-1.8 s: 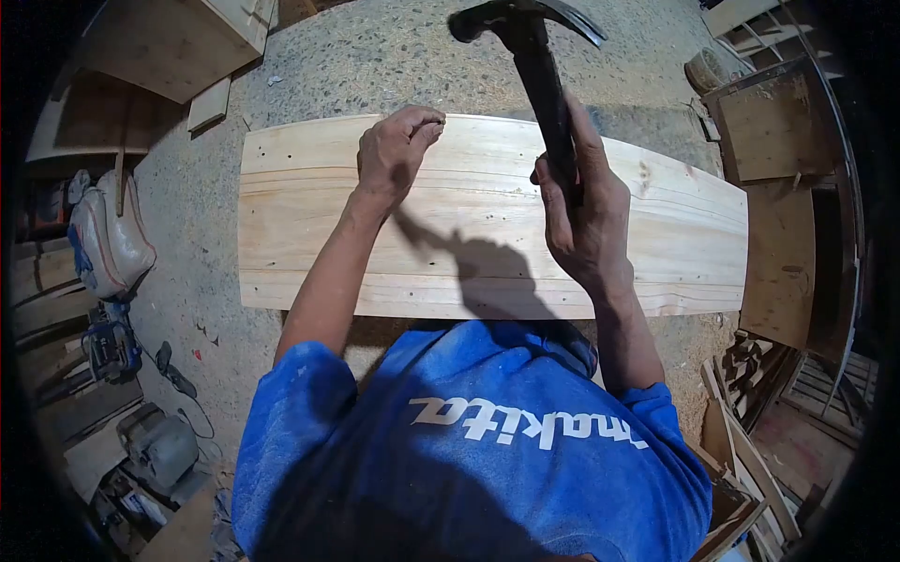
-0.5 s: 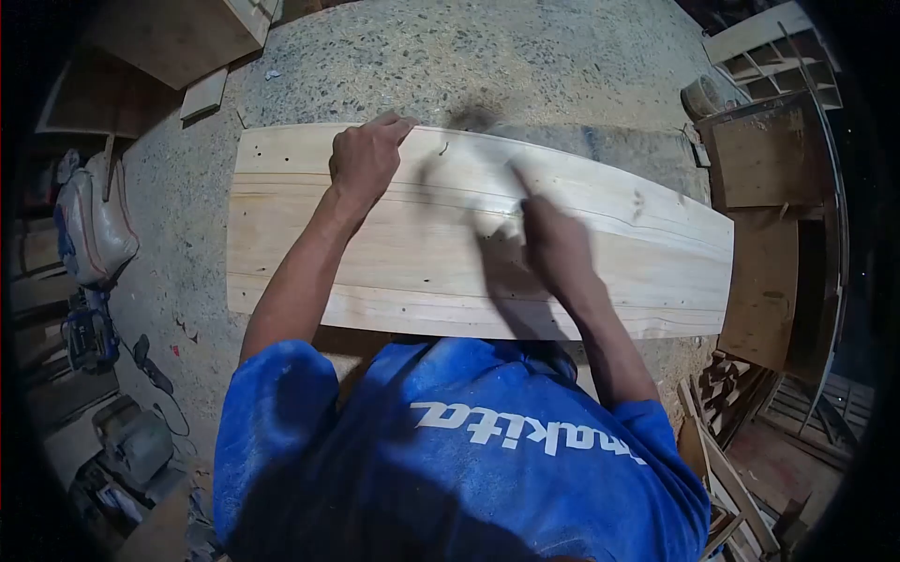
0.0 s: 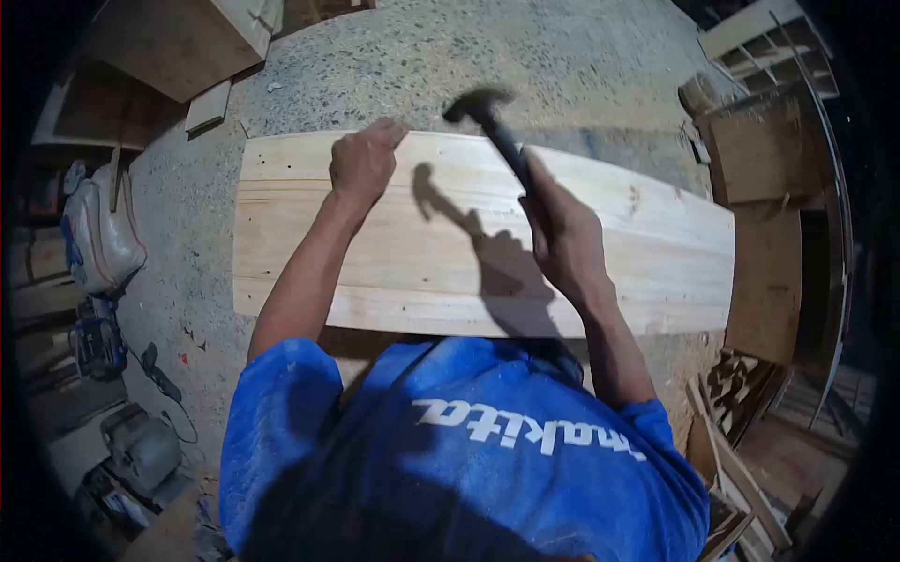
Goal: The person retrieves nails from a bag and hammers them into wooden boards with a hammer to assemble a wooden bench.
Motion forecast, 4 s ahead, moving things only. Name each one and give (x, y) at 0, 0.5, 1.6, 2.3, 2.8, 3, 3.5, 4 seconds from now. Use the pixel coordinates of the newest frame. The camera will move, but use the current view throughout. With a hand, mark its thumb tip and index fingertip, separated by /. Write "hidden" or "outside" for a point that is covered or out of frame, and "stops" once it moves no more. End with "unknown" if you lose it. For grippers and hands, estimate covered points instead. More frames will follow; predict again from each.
black claw hammer: (506, 148) (585, 220) (668, 261) (675, 233) (689, 213) (642, 215) (649, 208) (730, 237)
left hand: (388, 139)/(407, 130) (601, 253)/(595, 224) (613, 204)/(614, 190) (602, 177)/(600, 170) (601, 177)/(599, 174) (600, 176)/(597, 173) (578, 182)/(541, 159) (571, 181)/(532, 168)
right hand: (533, 204)/(532, 152) (572, 266)/(578, 258) (645, 265)/(633, 264) (658, 256)/(668, 239) (669, 254)/(700, 219) (638, 255)/(663, 216) (644, 248)/(665, 216) (657, 259)/(693, 229)

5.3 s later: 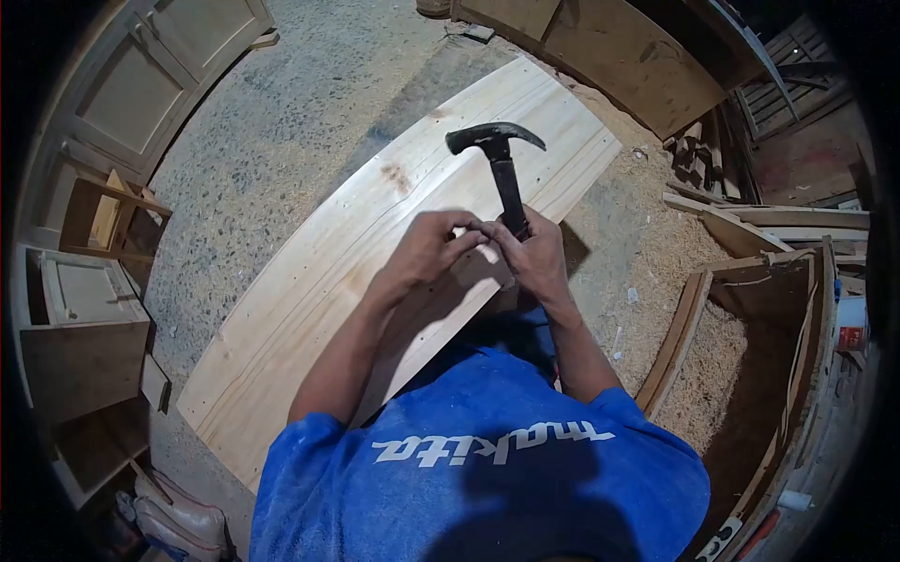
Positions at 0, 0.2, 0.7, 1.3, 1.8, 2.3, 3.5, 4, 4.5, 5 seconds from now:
black claw hammer: (506, 183) (551, 171) (559, 163) (483, 121) (573, 35) (604, 50) (504, 260) (502, 293) (480, 249) (361, 151)
small metal nail: hidden hidden hidden hidden hidden hidden hidden (472, 323) (348, 258) (248, 202)
left hand: (479, 234)/(480, 229) (450, 140)/(451, 135) (448, 116)/(444, 112) (449, 118)/(444, 112) (447, 123)/(432, 113) (427, 146)/(410, 160) (508, 278)/(513, 257) (473, 325)/(478, 317) (343, 351)/(340, 352) (246, 200)/(245, 201)
right hand: (490, 224)/(498, 229) (521, 208)/(532, 213) (536, 191)/(547, 196) (506, 148)/(500, 109) (566, 78)/(568, 54) (524, 110)/(531, 75) (501, 303)/(507, 290) (496, 327)/(502, 312) (478, 281)/(481, 256) (379, 176)/(382, 159)

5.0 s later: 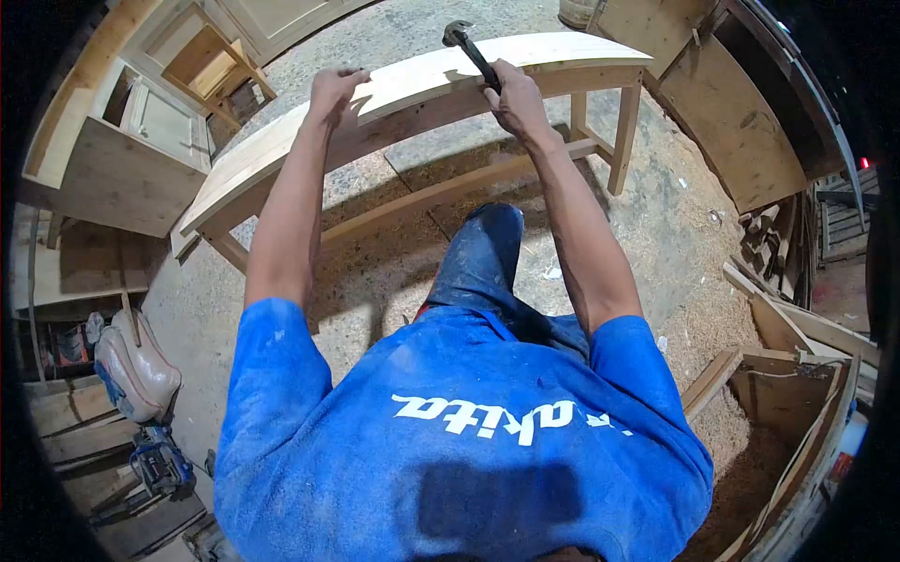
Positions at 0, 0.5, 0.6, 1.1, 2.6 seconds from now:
black claw hammer: (480, 63) (489, 68) (488, 67) (489, 80) (467, 162)
small metal nail: (367, 76) (400, 75) (398, 75) (401, 83) (433, 162)
left hand: (366, 72)/(364, 75) (402, 73)/(396, 76) (402, 72)/(394, 77) (401, 79)/(394, 86) (432, 159)/(431, 156)
right hand: (486, 88)/(493, 76) (490, 91)/(502, 82) (488, 90)/(501, 81) (503, 109)/(503, 83) (497, 204)/(476, 146)

